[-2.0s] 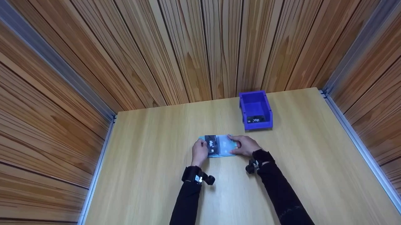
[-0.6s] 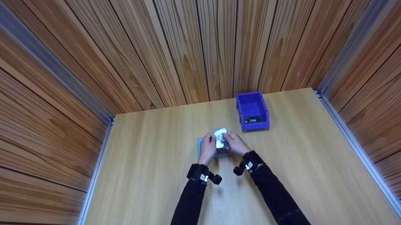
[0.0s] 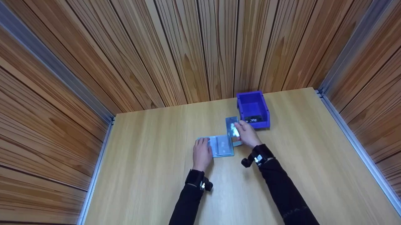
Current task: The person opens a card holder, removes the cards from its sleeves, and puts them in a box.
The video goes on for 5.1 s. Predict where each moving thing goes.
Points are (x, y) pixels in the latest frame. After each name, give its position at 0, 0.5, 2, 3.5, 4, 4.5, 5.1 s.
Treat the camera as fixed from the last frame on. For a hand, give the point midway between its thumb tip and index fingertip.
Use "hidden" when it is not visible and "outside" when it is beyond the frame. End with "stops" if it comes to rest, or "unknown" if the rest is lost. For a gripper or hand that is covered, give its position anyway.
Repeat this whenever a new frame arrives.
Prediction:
black VIP card: (232, 127) (253, 116) (256, 113) (253, 118) stops
right hand: (240, 127) (259, 117) (261, 114) (260, 117) (243, 121) (230, 144) (229, 148)

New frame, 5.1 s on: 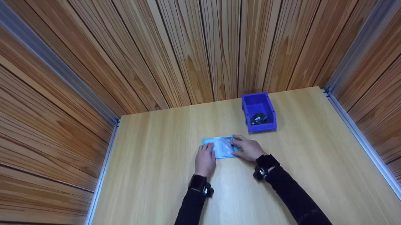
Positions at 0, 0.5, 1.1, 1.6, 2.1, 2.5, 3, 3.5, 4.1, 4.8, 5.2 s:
black VIP card: hidden hidden (228, 145) (228, 145) (228, 145) (228, 145) (228, 145) (228, 145) (228, 145) (225, 145) (218, 145)
right hand: (233, 149) (232, 149) (219, 150) (223, 149) (233, 147) stops

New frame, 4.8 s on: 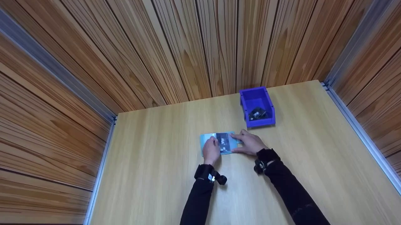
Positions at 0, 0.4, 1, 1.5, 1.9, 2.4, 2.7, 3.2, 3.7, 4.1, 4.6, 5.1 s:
black VIP card: (223, 142) (216, 142) (213, 143) (217, 138) (221, 134) (225, 135) (225, 135) (230, 130) (249, 118) (259, 110) stops
left hand: (220, 143) (213, 143) (211, 143) (214, 139) (218, 136) (222, 137) (222, 138) (220, 142) (217, 143) stops
right hand: (234, 143) (234, 143) (234, 143) (234, 137) (236, 131) (231, 133) (232, 133) (238, 128) (256, 116) (269, 108) stops

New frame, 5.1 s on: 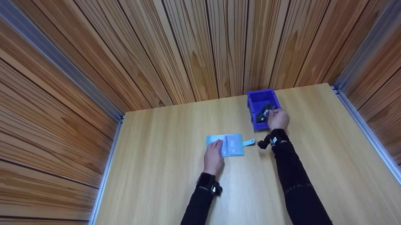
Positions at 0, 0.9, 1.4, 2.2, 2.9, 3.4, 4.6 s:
left hand: (223, 145) (223, 146) (223, 145) (223, 145) (224, 146) (224, 145) (218, 138)
right hand: (274, 112) (272, 118) (271, 118) (265, 106) (236, 137) (236, 143) (228, 141)

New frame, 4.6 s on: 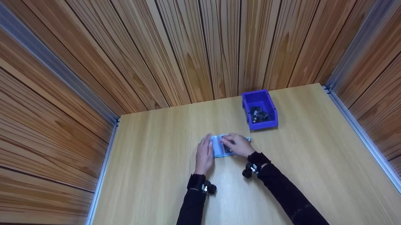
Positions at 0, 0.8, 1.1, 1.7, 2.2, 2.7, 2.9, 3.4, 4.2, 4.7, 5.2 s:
left hand: (214, 139) (216, 145) (217, 146) (217, 146) (222, 146) stops
right hand: (224, 141) (222, 150) (228, 146) (237, 143) stops

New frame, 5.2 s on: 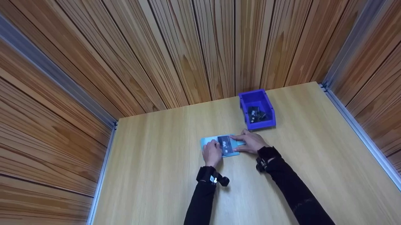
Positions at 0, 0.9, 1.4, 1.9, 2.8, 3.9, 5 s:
black VIP card: (224, 144) (212, 145) (214, 136) (214, 135) (219, 136) (237, 122) (262, 113)
left hand: (222, 145) (210, 145) (211, 138) (211, 137) (215, 139) (216, 147) (217, 148)
right hand: (235, 144) (235, 144) (235, 144) (235, 144) (225, 133) (244, 119) (270, 113)

